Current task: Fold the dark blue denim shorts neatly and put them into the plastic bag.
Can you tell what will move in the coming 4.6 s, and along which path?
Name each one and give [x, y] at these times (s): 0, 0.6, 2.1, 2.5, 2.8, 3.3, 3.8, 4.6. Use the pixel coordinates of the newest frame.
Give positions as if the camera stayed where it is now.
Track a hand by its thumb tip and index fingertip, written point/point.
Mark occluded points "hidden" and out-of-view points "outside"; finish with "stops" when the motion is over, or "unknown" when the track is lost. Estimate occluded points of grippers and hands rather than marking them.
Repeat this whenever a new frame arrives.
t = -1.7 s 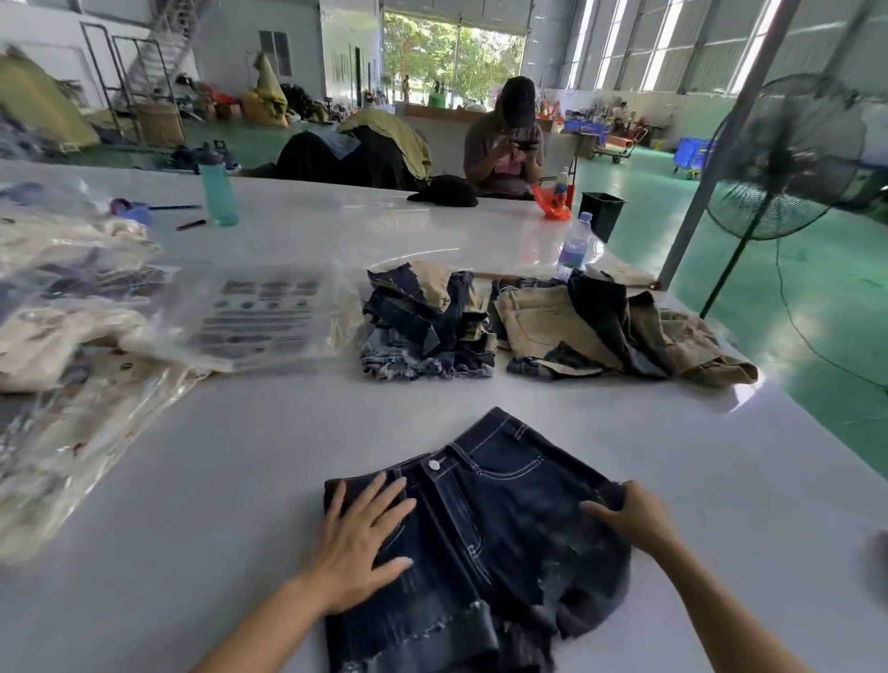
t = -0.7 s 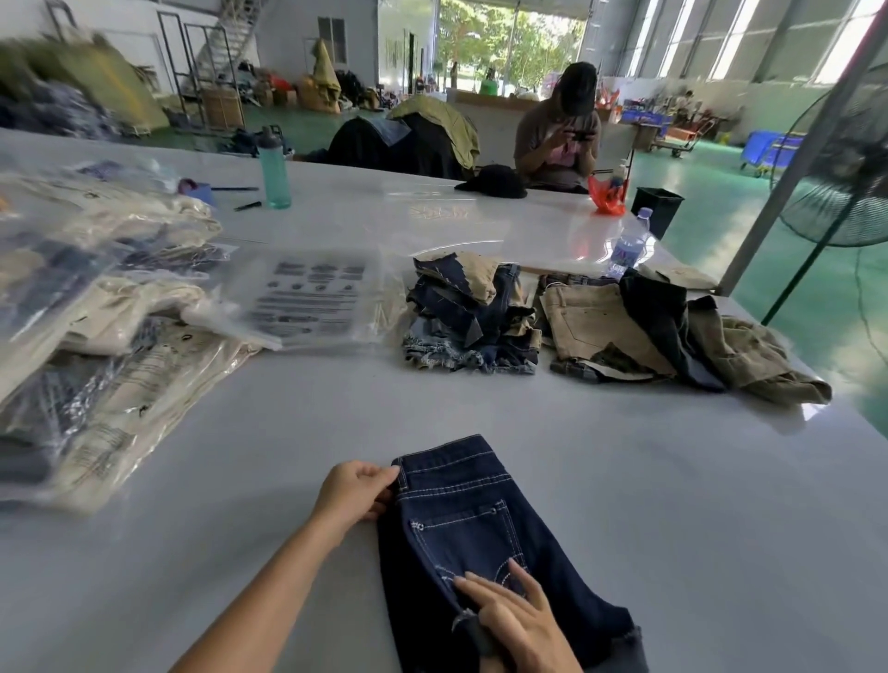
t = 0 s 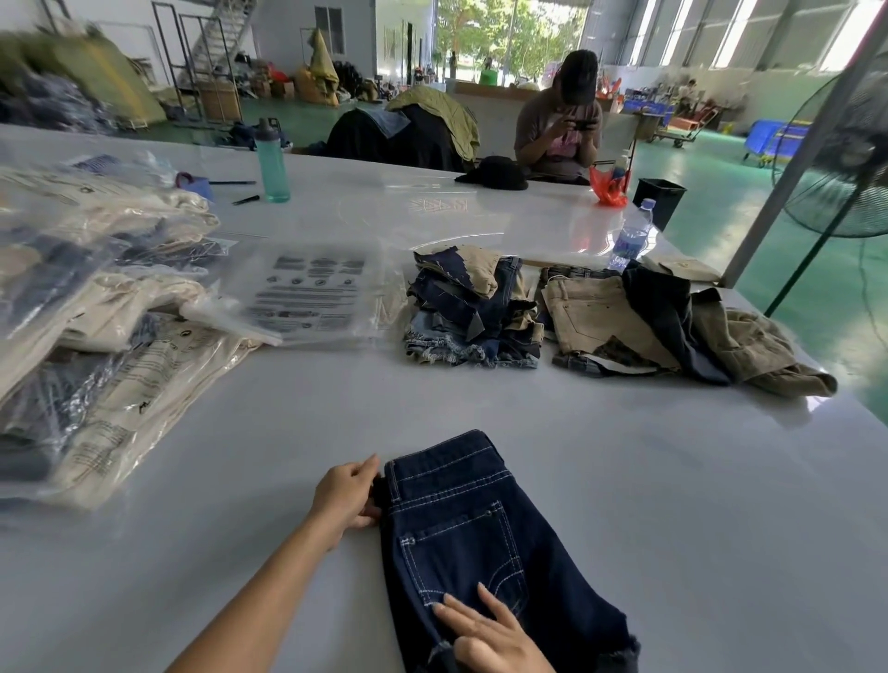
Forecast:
dark blue denim shorts: [493, 562] [487, 579] [564, 566] [558, 547] [571, 551] [550, 507] [548, 504] [539, 503]
left hand: [375, 458]/[383, 480] [372, 470]/[367, 489] [511, 553]/[484, 518] [522, 538]/[498, 452] [520, 537]/[505, 470] [515, 491]/[502, 443] [515, 494]/[509, 448] [321, 342]/[313, 348]
right hand: [458, 630]/[450, 669] outside [592, 472]/[596, 442] [555, 527]/[580, 484] [521, 501]/[538, 460] [541, 480]/[549, 446] [547, 484]/[564, 447] [547, 482]/[561, 451]

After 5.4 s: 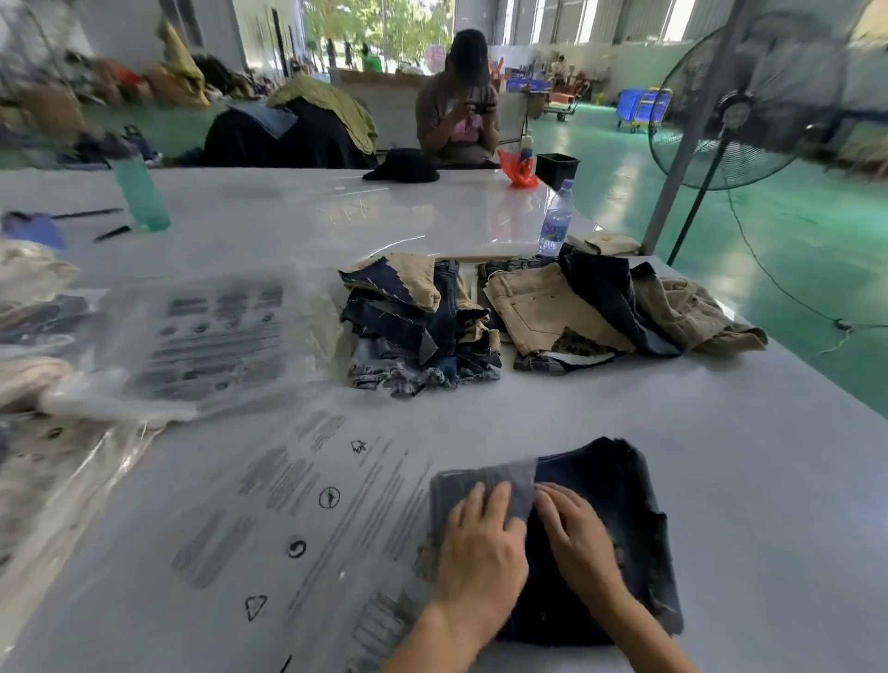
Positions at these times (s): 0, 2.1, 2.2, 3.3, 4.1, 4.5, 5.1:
dark blue denim shorts: [555, 548] [569, 564] [569, 564] [569, 564] [552, 554] [561, 564] [570, 602]
clear printed plastic bag: [326, 534] [222, 575] [236, 559] [208, 629] [198, 604] [234, 589] [238, 602]
right hand: [535, 497]/[526, 483] [427, 456]/[423, 462] [434, 445]/[437, 457] [388, 577]/[398, 583] [534, 481]/[530, 435] [561, 529]/[548, 470] outside/[583, 578]

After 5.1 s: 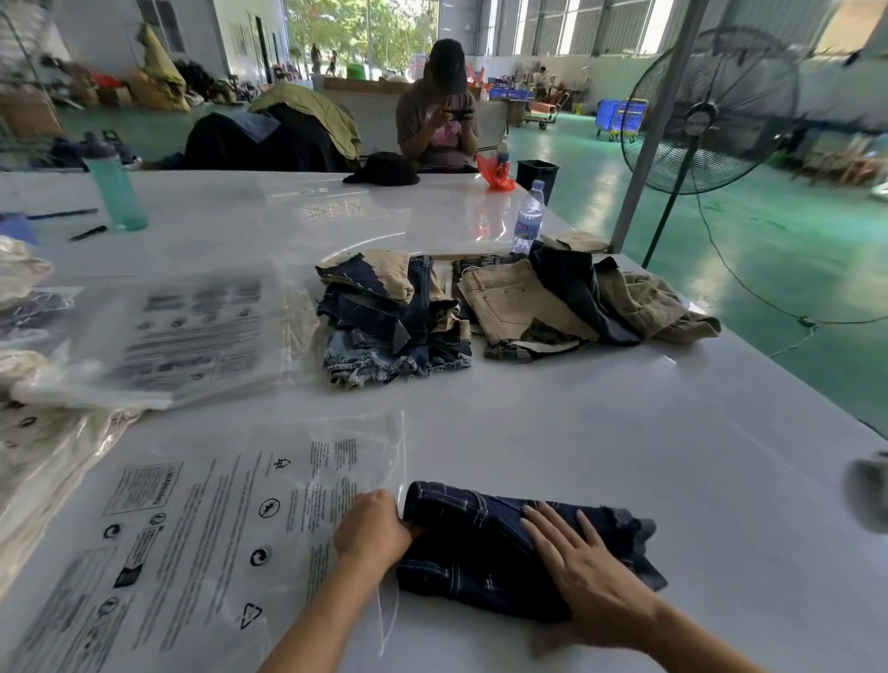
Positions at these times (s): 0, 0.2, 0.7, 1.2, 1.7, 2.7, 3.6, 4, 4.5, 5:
dark blue denim shorts: [520, 552] [523, 544] [513, 516] [399, 538] [393, 544] [264, 527] [272, 528] [267, 526] [271, 507] [244, 523]
clear printed plastic bag: [208, 555] [218, 542] [236, 550] [264, 551] [261, 554] [264, 543] [270, 518] [265, 526] [277, 502] [286, 521]
left hand: [424, 521]/[393, 534] [380, 522]/[391, 516] [376, 515]/[388, 485] [416, 514]/[427, 438] [419, 544]/[433, 471] [419, 503]/[404, 452] [431, 403]/[428, 405] [428, 392]/[425, 397] [363, 314]/[362, 322] [407, 506]/[371, 464]
right hand: [554, 636]/[540, 541] [545, 542]/[517, 481] [530, 518]/[505, 471] [432, 499]/[429, 493] [491, 523]/[530, 478] [479, 435]/[475, 438] [435, 426]/[437, 419] [427, 394]/[426, 399] [451, 560]/[455, 574] [500, 550]/[500, 562]

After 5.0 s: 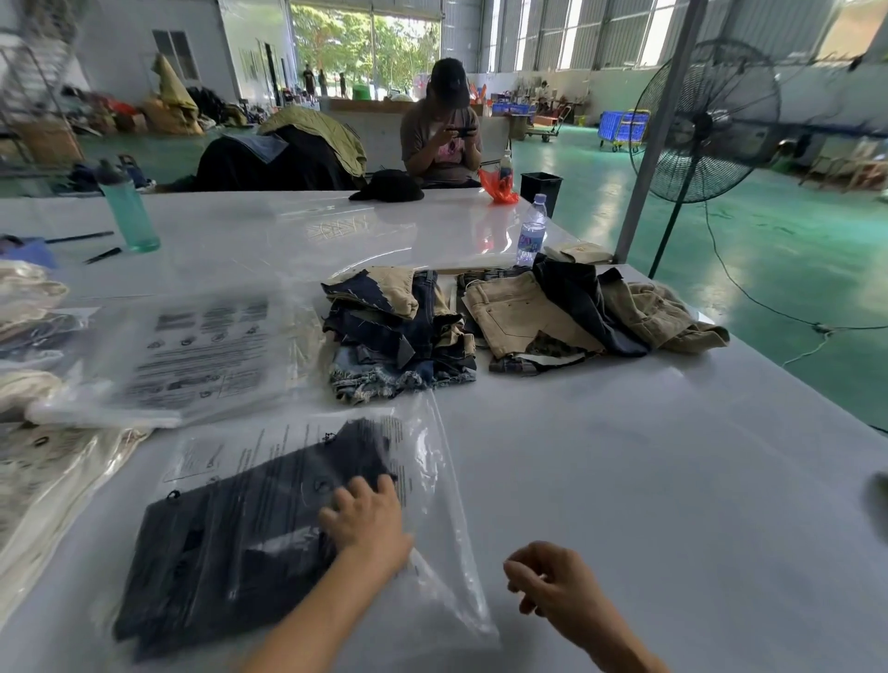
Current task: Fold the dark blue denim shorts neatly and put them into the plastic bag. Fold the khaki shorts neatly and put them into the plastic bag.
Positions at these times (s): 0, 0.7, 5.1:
dark blue denim shorts: [250, 544] [410, 582] hidden
clear printed plastic bag: [291, 541] [408, 566] hidden
khaki shorts with dark patch: [524, 319] [524, 319] [526, 282]
left hand: [413, 524]/[377, 482] [447, 634]/[455, 612] unknown
right hand: [507, 571]/[507, 583] [535, 463]/[532, 453] [554, 309]/[544, 311]

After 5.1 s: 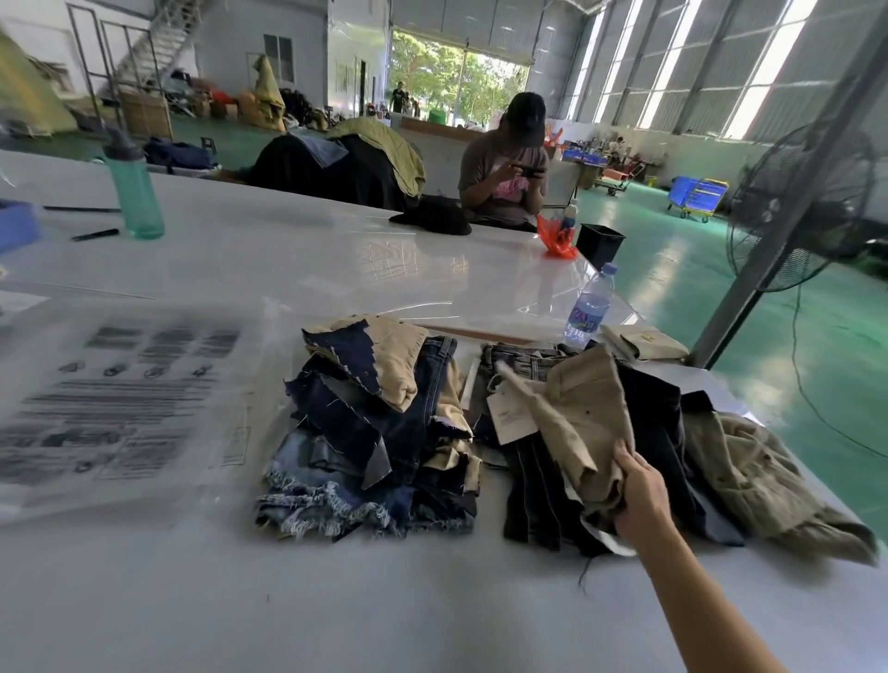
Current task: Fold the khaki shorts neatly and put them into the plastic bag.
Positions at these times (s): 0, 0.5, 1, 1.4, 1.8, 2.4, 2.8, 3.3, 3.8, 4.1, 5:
khaki shorts with dark patch: [583, 430] [550, 533] outside outside outside outside outside outside outside hidden outside

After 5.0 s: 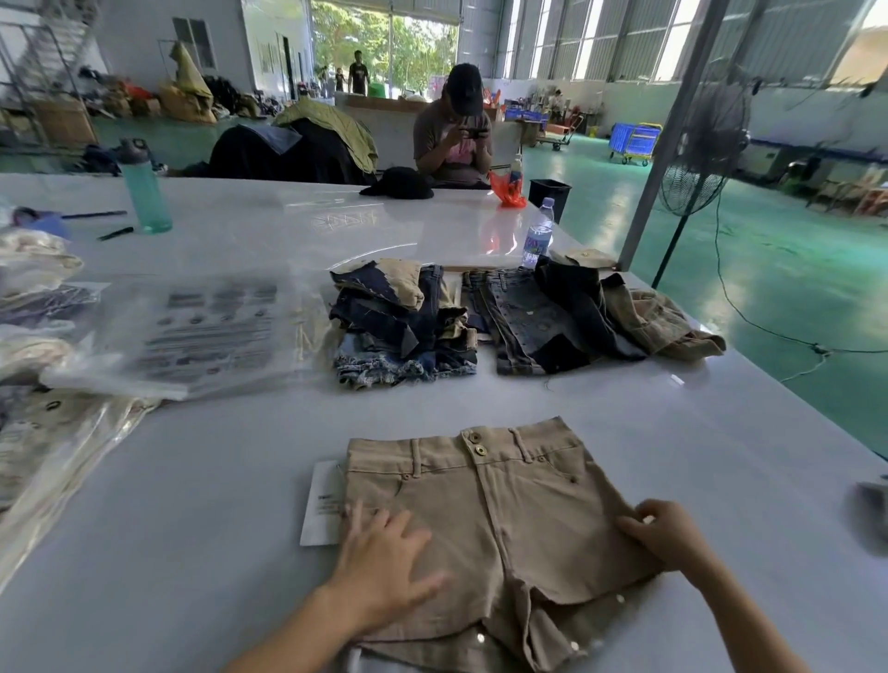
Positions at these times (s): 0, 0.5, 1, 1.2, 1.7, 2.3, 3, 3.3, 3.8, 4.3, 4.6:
khaki shorts with dark patch: [493, 541] [431, 558] [417, 549] [422, 549] [422, 554] [517, 531] [519, 540] [515, 535] [513, 546] [515, 546] [521, 548]
left hand: [449, 573]/[432, 510] [388, 489]/[391, 469] [360, 463]/[358, 489] [347, 482]/[350, 499] [356, 482]/[350, 503] [370, 494]/[381, 486] [385, 516]/[397, 529] [397, 518]/[371, 538] [393, 530]/[380, 550] stops
right hand: [616, 523]/[629, 530] [434, 479]/[443, 463] [381, 552]/[380, 529] [344, 597]/[349, 579] [470, 514]/[482, 518] [417, 562]/[428, 520] [415, 588]/[418, 549] [456, 572]/[446, 553] [657, 519]/[643, 508] [605, 484]/[640, 513] [622, 480]/[634, 501]

